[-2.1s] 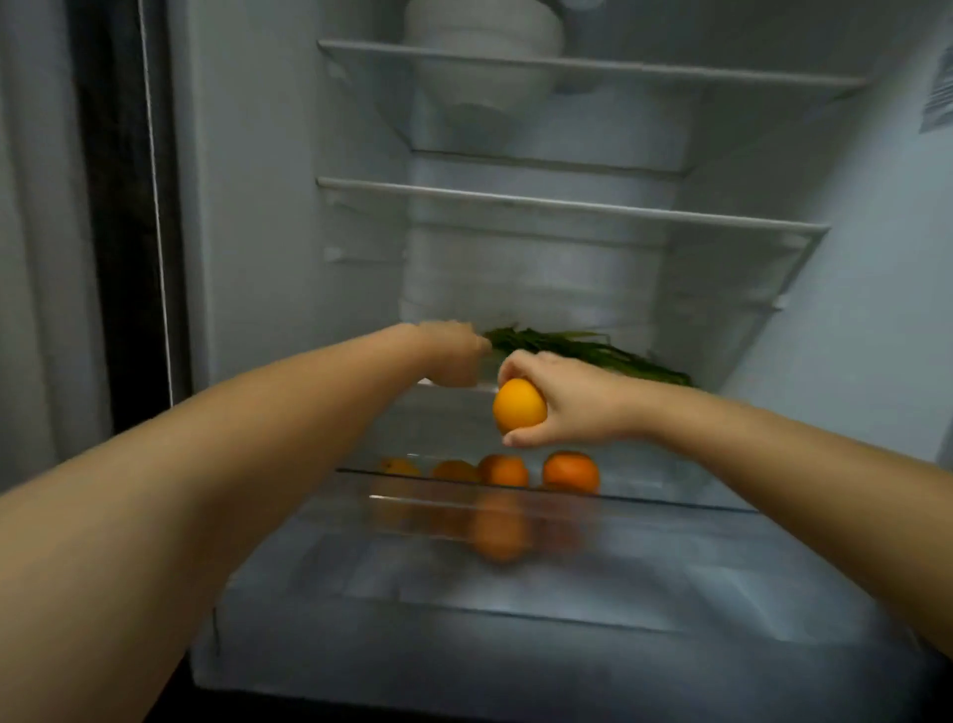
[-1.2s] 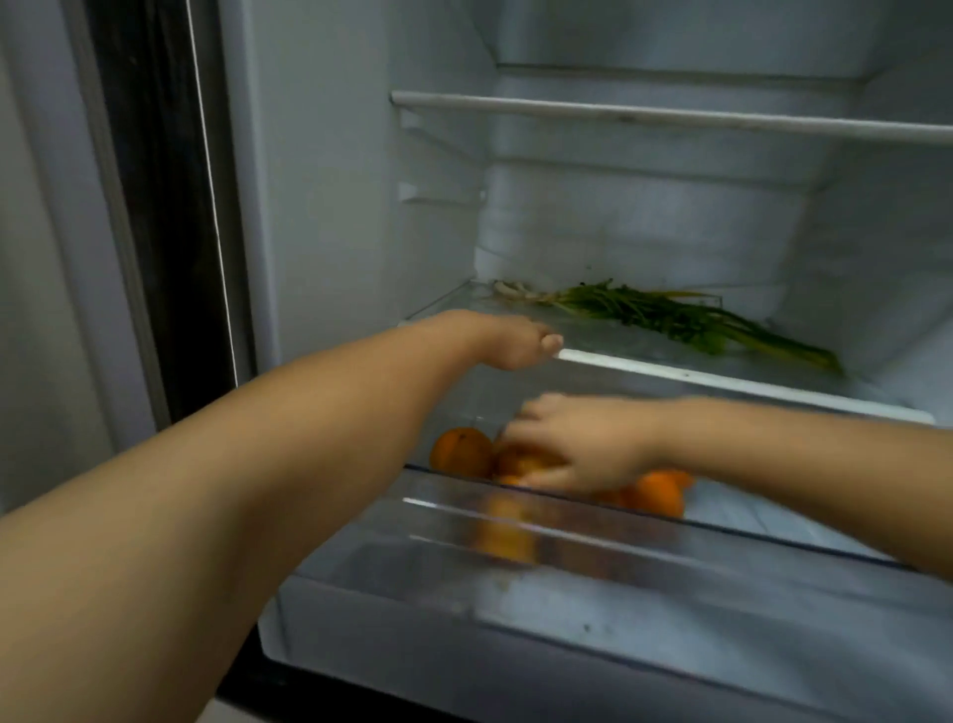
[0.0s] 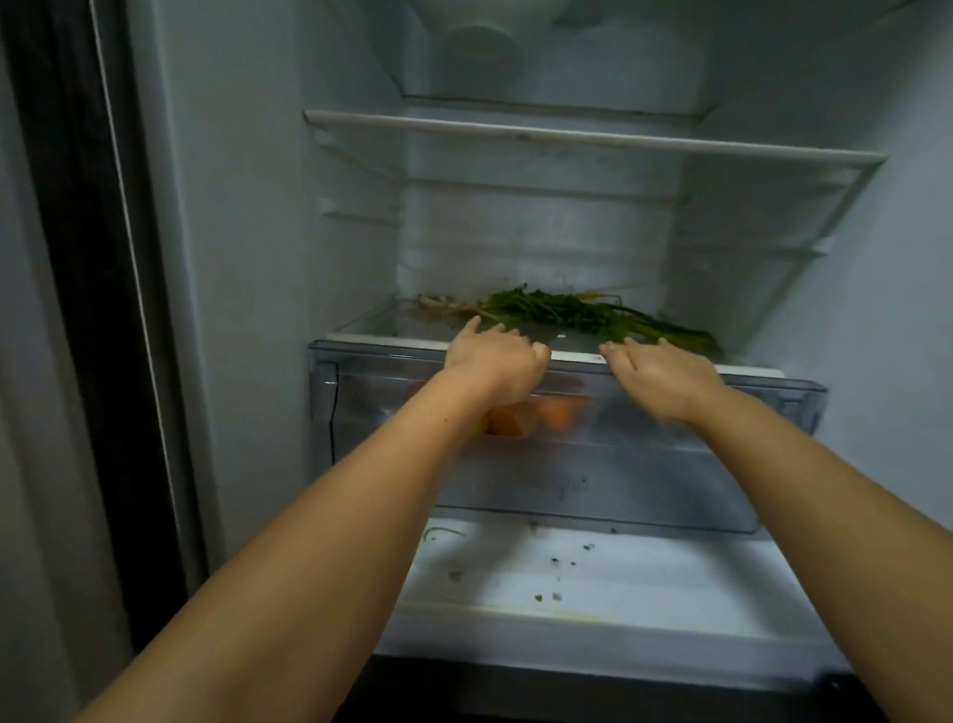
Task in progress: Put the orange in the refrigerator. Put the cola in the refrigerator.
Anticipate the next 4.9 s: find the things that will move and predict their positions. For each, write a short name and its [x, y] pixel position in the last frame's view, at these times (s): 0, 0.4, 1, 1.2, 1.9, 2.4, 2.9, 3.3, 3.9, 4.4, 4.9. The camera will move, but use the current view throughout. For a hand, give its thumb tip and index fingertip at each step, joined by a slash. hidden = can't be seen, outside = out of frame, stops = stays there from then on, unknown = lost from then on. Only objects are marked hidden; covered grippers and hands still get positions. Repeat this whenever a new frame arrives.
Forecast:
left hand: [531, 345]/[527, 341] [529, 334]/[521, 329] [562, 415]/[551, 367] [596, 459]/[591, 421] unknown
right hand: [612, 349]/[600, 341] [604, 343]/[591, 348] [662, 479]/[661, 432] [697, 504]/[684, 465] unknown

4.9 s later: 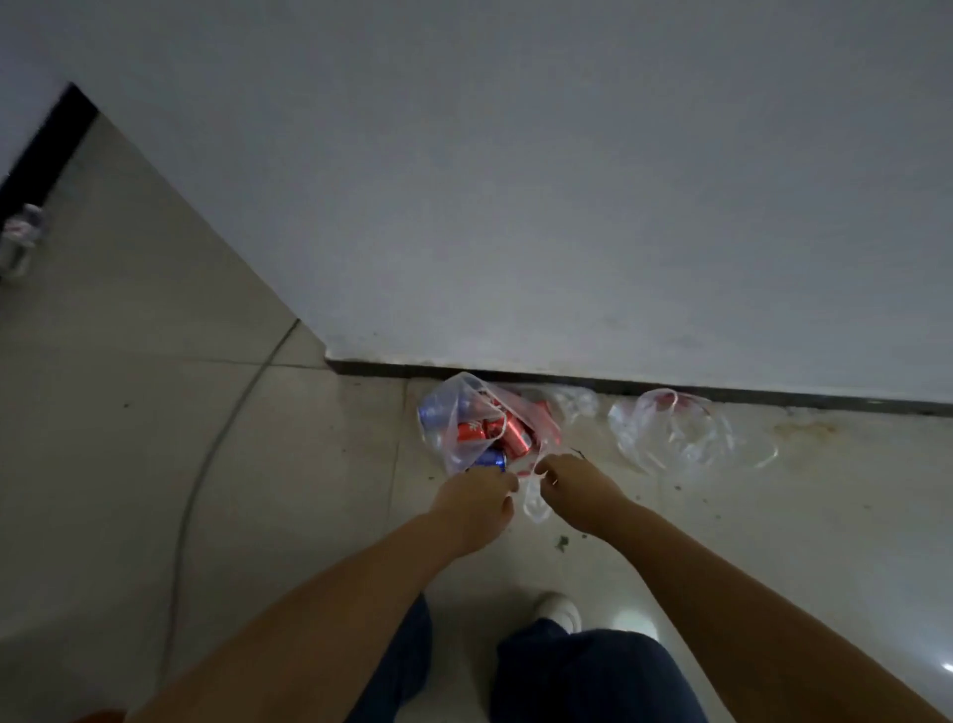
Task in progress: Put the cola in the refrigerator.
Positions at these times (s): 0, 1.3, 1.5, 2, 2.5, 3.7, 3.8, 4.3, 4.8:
red Coca-Cola can: [474, 431] [474, 431] [474, 431] [485, 435] [471, 427] [403, 298] [376, 261] outside hidden
red Coca-Cola can: [514, 435] [514, 435] [500, 432] [524, 440] [516, 436] [545, 360] [556, 338] [682, 314] hidden
left hand: [509, 490]/[513, 485] [450, 389]/[444, 397] [485, 416]/[483, 419] [486, 445]/[486, 420] [484, 439]/[478, 408] [453, 362]/[414, 298] [443, 343]/[400, 265] [436, 243]/[425, 95] unknown
right hand: [545, 479]/[534, 469] [500, 393]/[496, 390] [487, 429]/[486, 404] [510, 454]/[519, 416] [502, 455]/[514, 419] [503, 370]/[546, 311] [510, 344]/[564, 279] [617, 303]/[764, 186] unknown

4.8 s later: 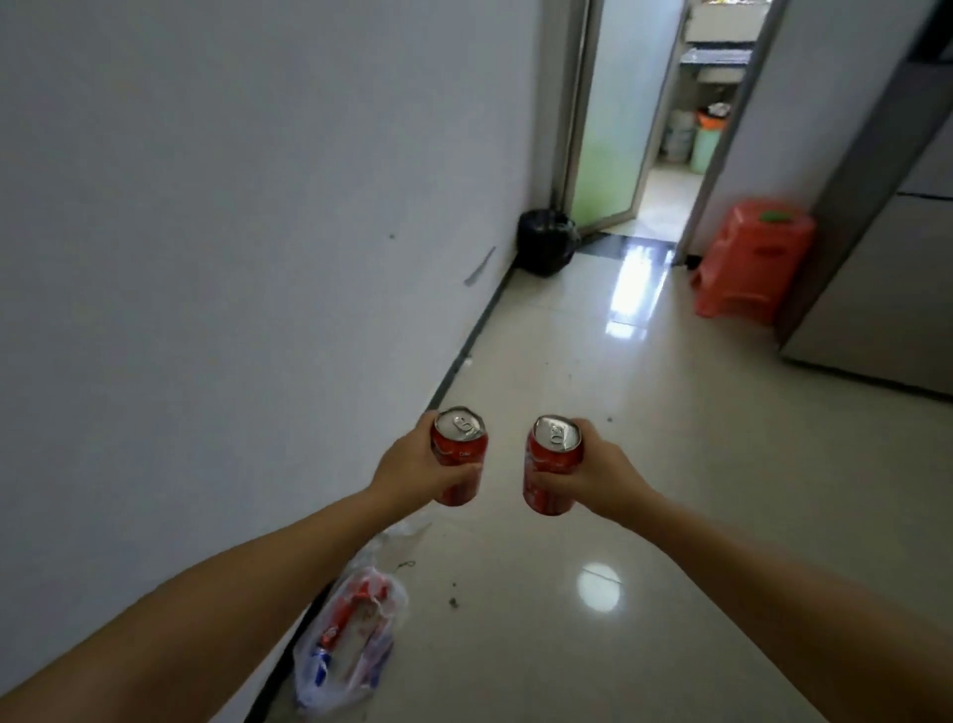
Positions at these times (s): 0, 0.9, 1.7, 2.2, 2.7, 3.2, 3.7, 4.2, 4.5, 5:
red Coca-Cola can: [459, 455] outside outside outside outside outside outside stops
red Coca-Cola can: [552, 464] outside outside outside outside outside outside outside outside hidden
left hand: [483, 468]/[459, 420] outside outside outside outside outside outside outside outside outside
right hand: [533, 476]/[550, 427] outside outside outside outside outside outside outside outside outside

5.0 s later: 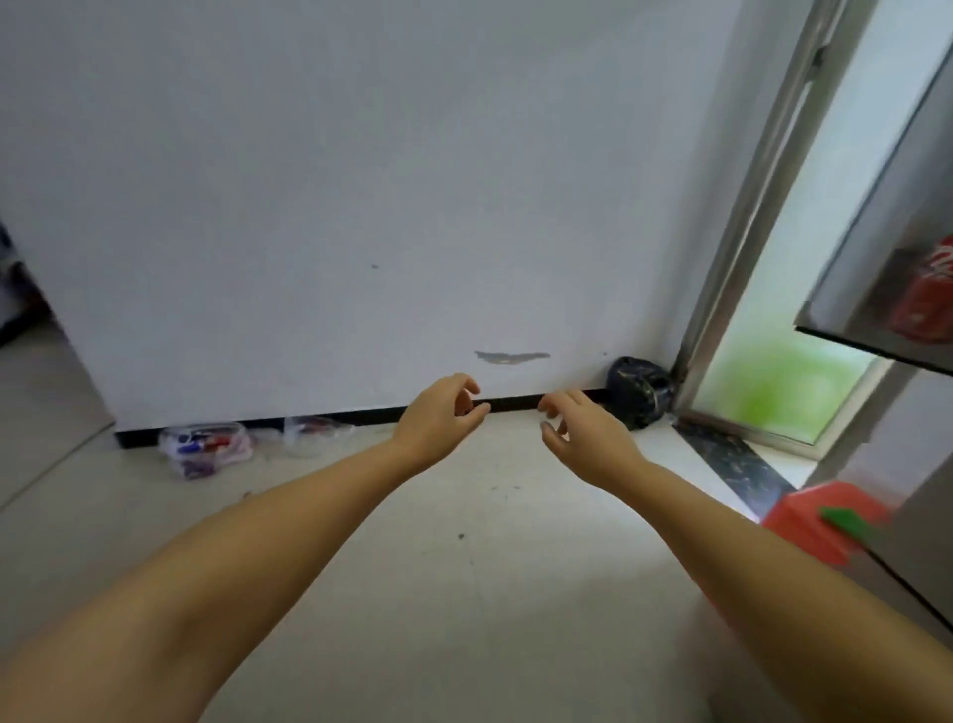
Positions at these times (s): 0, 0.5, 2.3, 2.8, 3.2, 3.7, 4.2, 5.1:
red Coca-Cola can: hidden [218, 439] [218, 439] [218, 439] [224, 444] [224, 442] [214, 432] [199, 408]
red Coca-Cola can: hidden hidden [231, 433] [231, 433] [235, 433] [237, 439] [230, 426] [211, 397]
left hand: [488, 403]/[478, 393] [169, 463]/[161, 457] [158, 377]/[156, 379] [207, 441]/[208, 443] [212, 452]/[227, 434] [214, 449]/[226, 432] [215, 437]/[220, 423] [203, 410]/[205, 405]
right hand: [537, 419]/[537, 404] [252, 459]/[261, 446] [188, 379]/[189, 384] [233, 442]/[233, 445] [239, 444]/[239, 436] [238, 455]/[252, 434] [231, 436]/[245, 426] [207, 410]/[225, 402]

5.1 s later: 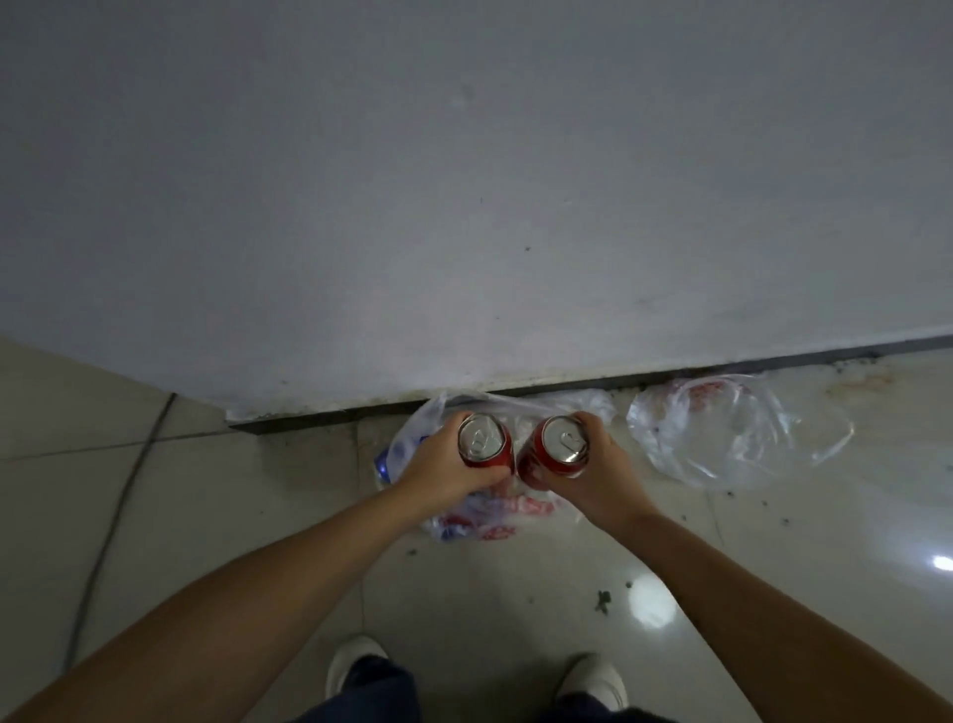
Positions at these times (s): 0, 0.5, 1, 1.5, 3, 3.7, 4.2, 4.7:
left hand: [511, 470]/[482, 412] outside/[801, 341] unknown

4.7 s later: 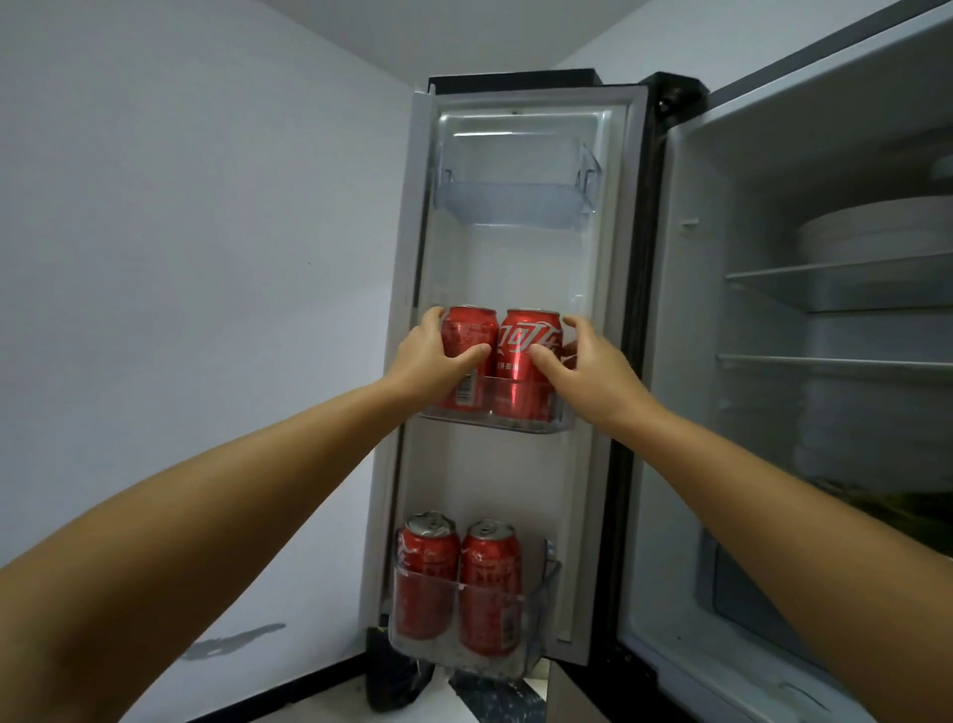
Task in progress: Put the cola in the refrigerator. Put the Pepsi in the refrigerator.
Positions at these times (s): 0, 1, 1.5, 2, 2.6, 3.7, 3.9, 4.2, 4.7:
right hand: [529, 342]/[553, 318] outside unknown

